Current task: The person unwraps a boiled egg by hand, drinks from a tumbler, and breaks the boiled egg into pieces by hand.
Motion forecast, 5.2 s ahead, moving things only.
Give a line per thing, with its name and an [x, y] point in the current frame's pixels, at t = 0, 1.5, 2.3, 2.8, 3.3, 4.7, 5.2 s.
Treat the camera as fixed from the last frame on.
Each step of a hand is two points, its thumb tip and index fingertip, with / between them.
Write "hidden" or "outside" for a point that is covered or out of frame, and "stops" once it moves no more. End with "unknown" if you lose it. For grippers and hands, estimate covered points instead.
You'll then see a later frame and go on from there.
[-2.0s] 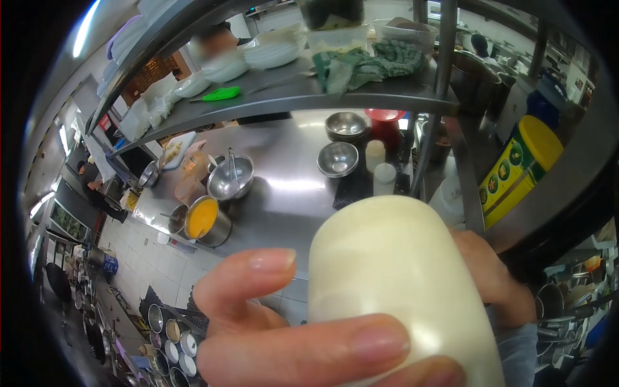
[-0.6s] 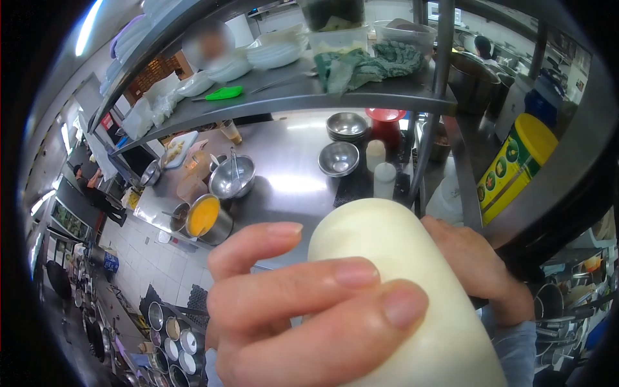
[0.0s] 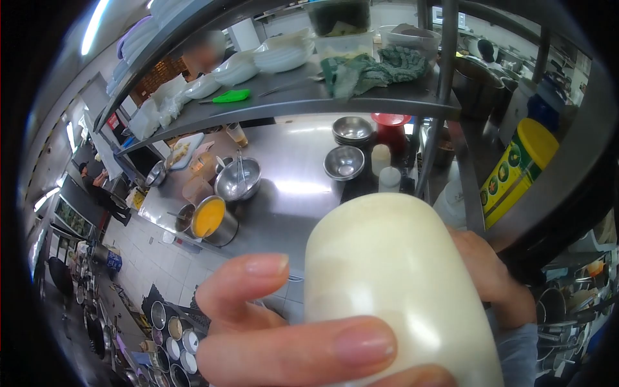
cream tumbler: [397, 290] [385, 311] [379, 287] [362, 248] [366, 234] stops
white boiled egg: hidden hidden hidden hidden [415, 259] [418, 251] [391, 281]
left hand: outside [415, 379]/[354, 374] outside [370, 298]/[335, 213] [371, 246]/[355, 223] [408, 265]/[420, 250] [380, 283]/[395, 260]
right hand: [435, 260]/[422, 250] [433, 257]/[422, 250] [434, 256]/[423, 248] [429, 258]/[414, 248] [427, 268]/[414, 253] [423, 262]/[410, 244] [396, 289]/[388, 271]

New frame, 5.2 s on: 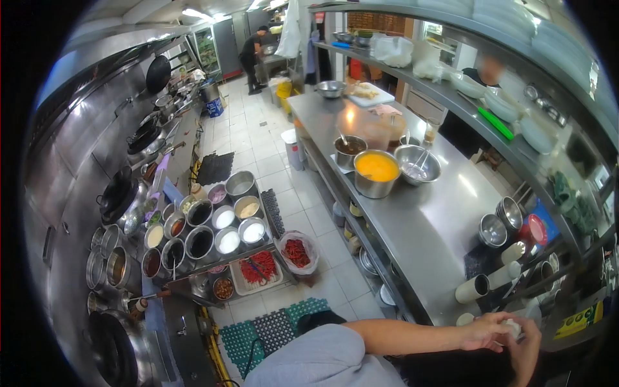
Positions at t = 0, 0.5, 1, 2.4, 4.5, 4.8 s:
white boiled egg: [512, 329] [324, 302] [201, 278] [57, 294] [101, 338] [96, 330]
long steel ladle with wooden handle: [184, 278] [184, 278] [184, 278] [184, 278] [107, 292] [129, 293]
left hand: [511, 325]/[518, 319] [324, 305]/[333, 297] [201, 281]/[205, 276] [135, 349]/[137, 344] [101, 343]/[100, 339] [96, 333]/[95, 328]
right hand: [509, 336]/[518, 321] [327, 312]/[332, 301] [204, 281]/[205, 275] [58, 298]/[58, 301] [110, 287]/[111, 283] [126, 288]/[128, 285]

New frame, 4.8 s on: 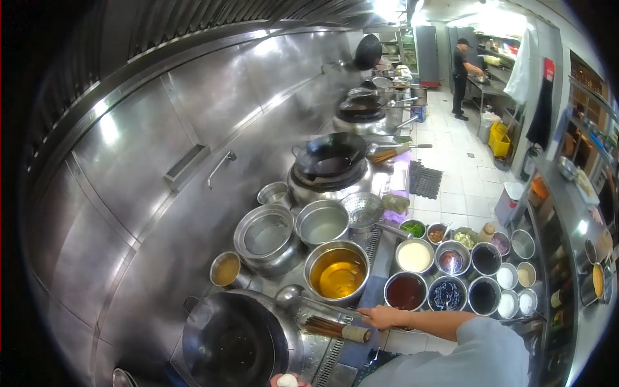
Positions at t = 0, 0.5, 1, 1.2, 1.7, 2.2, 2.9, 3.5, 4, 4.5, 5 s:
white boiled egg: [287, 381] outside outside outside outside outside hidden outside outside outside outside
long steel ladle with wooden handle: [331, 306] [339, 309] [348, 310] stops
left hand: outside/[282, 376] outside outside outside outside unknown
right hand: [363, 320]/[359, 310] [368, 328]/[363, 320] outside outside outside outside outside outside outside outside outside

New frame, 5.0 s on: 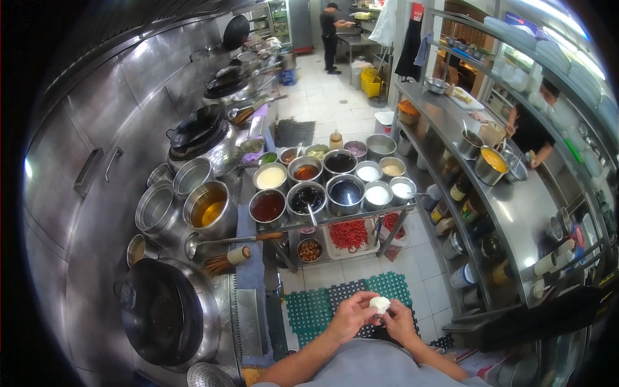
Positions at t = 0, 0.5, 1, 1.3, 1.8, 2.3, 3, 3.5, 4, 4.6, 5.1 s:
white boiled egg: [379, 305] [379, 303] [379, 305] [378, 305] [377, 305] [377, 308] [378, 311] [381, 311] [381, 314] [365, 302] [364, 304]
left hand: [373, 310]/[377, 297] [374, 309]/[377, 295] [373, 310]/[378, 296] [372, 310]/[378, 296] [371, 307]/[375, 298] [374, 311]/[377, 304] [374, 310]/[377, 305] [377, 312]/[380, 305] [378, 313]/[381, 310] [358, 299]/[365, 294] [356, 302]/[364, 296]
right hand: [382, 312]/[383, 311] [384, 310]/[387, 310] [383, 311]/[383, 309] [385, 310]/[383, 309] [388, 308]/[388, 296] [381, 314]/[381, 302] [380, 317]/[380, 306] [382, 316]/[383, 307] [383, 317]/[384, 310] [397, 285]/[399, 274] outside

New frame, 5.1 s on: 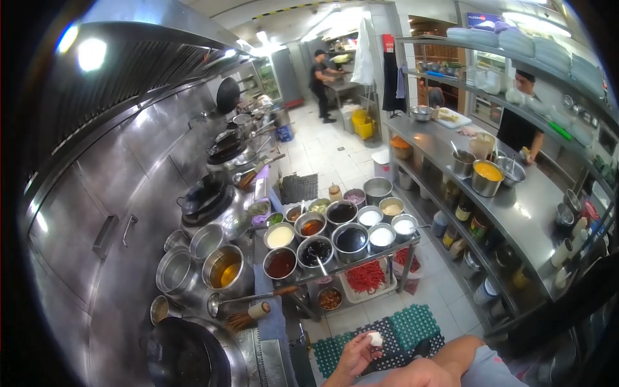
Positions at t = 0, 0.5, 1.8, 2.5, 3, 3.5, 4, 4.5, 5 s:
right hand: outside [392, 337]/[388, 331] outside [376, 334]/[367, 334] [340, 346]/[336, 335] [389, 340]/[390, 333] [384, 345]/[383, 334] stops

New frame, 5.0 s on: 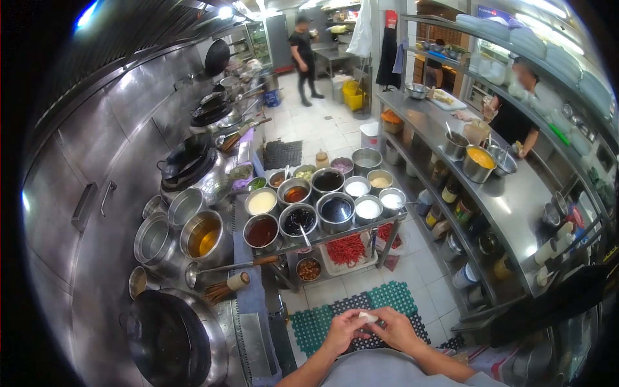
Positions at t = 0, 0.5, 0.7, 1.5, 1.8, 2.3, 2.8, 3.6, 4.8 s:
right hand: [372, 325]/[370, 313] [371, 327]/[369, 316] [371, 327]/[369, 315] [373, 328]/[371, 318] [372, 330]/[370, 319] [373, 328]/[372, 320] [372, 329]/[371, 321] [375, 329]/[375, 323] [381, 315]/[379, 308]

